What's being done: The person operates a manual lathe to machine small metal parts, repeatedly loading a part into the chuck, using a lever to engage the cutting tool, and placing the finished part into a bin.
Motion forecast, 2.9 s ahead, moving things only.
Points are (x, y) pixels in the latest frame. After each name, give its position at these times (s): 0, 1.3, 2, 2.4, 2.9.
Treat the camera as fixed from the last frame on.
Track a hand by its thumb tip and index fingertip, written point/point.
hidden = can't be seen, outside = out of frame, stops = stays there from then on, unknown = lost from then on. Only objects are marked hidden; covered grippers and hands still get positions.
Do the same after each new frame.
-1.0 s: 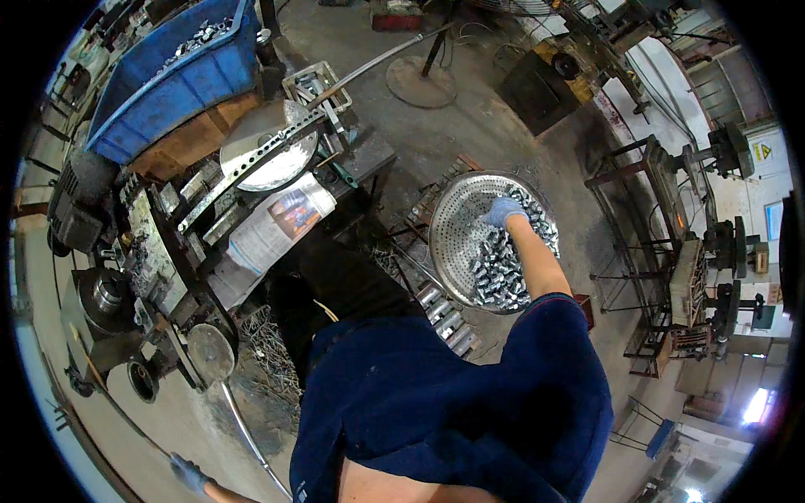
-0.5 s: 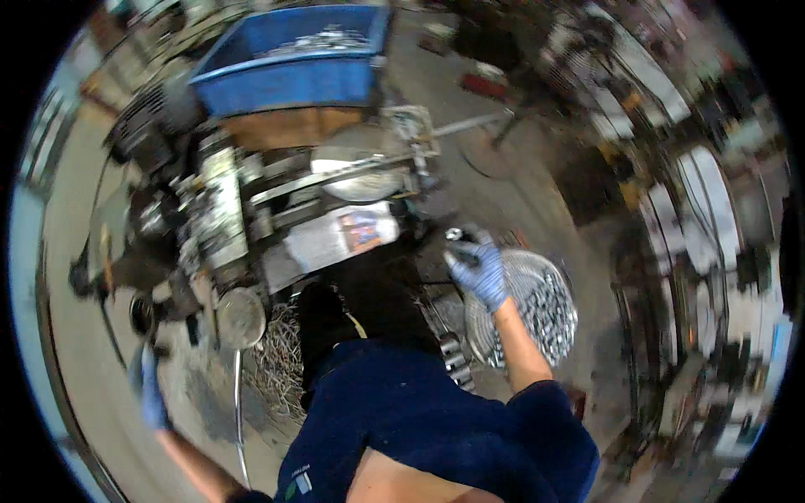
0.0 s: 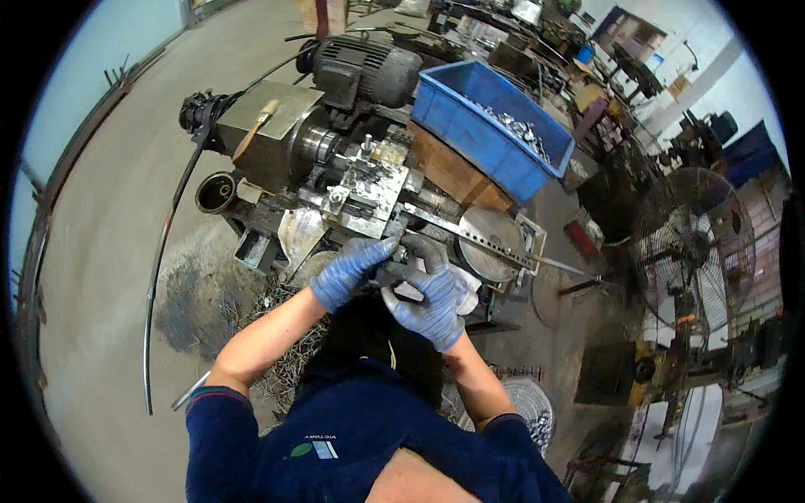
small shiny metal part: (400, 254) (339, 150) (333, 157) stops
long curved chuck clamping lever: (161, 251) (167, 210) (146, 231) stops
left hand: (389, 242)/(403, 245) (161, 274)/(157, 273) (217, 250)/(218, 255) (240, 245)/(236, 245) (249, 318)/(249, 306)
right hand: (384, 288)/(390, 267) (317, 150)/(338, 149) (448, 204)/(455, 202) (540, 283)/(546, 286) (558, 287)/(572, 277)

